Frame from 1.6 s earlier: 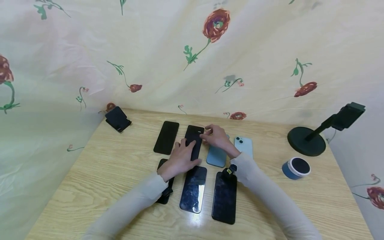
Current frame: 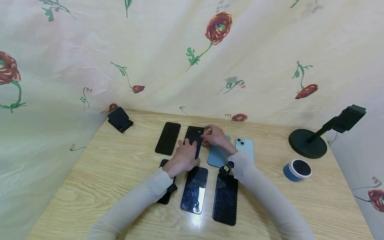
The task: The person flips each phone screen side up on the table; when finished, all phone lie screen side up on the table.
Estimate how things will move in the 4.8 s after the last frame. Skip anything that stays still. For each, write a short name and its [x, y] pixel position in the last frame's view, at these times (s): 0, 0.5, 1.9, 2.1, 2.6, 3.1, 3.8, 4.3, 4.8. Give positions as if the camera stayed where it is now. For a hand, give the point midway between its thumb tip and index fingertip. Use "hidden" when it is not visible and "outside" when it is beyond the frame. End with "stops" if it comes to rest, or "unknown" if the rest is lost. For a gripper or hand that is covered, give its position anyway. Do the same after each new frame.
left hand: [204, 151] [203, 145] [193, 140] [191, 140] [189, 142] [189, 143] [190, 143] [192, 145] [205, 147]
right hand: [209, 131] [208, 129] [202, 138] [202, 139] [203, 139] [203, 139] [203, 139] [207, 139] [217, 139]

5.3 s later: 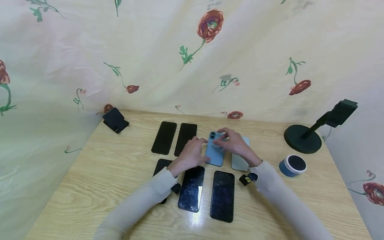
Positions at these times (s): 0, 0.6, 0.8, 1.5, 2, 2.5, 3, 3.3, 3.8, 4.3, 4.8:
left hand: [216, 150] [224, 153] [227, 154] [228, 156] [227, 157] [226, 156] [227, 155] [228, 153] [227, 150] [225, 145] [224, 145]
right hand: [222, 136] [229, 136] [230, 136] [231, 135] [229, 136] [227, 137] [227, 136] [227, 135] [229, 132] [225, 135] [225, 141]

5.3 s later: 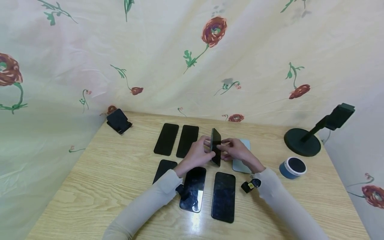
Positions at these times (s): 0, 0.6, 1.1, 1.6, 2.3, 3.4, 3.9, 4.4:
left hand: [220, 145] [215, 147] [213, 149] [213, 149] [214, 150] [238, 156] [248, 160] [254, 163]
right hand: [226, 144] [226, 145] [227, 147] [227, 147] [227, 147] [242, 143] [252, 142] [255, 139]

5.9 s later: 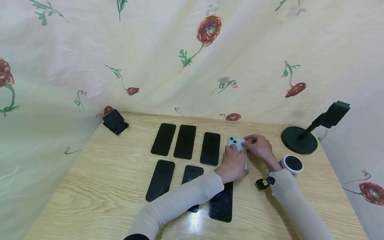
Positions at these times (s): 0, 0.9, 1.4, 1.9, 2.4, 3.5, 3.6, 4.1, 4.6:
left hand: [252, 162] [253, 161] [253, 156] [252, 151] [248, 148] [239, 147] [238, 147] [236, 150] [236, 154]
right hand: [251, 141] [251, 141] [252, 138] [252, 138] [248, 145] [247, 148] stops

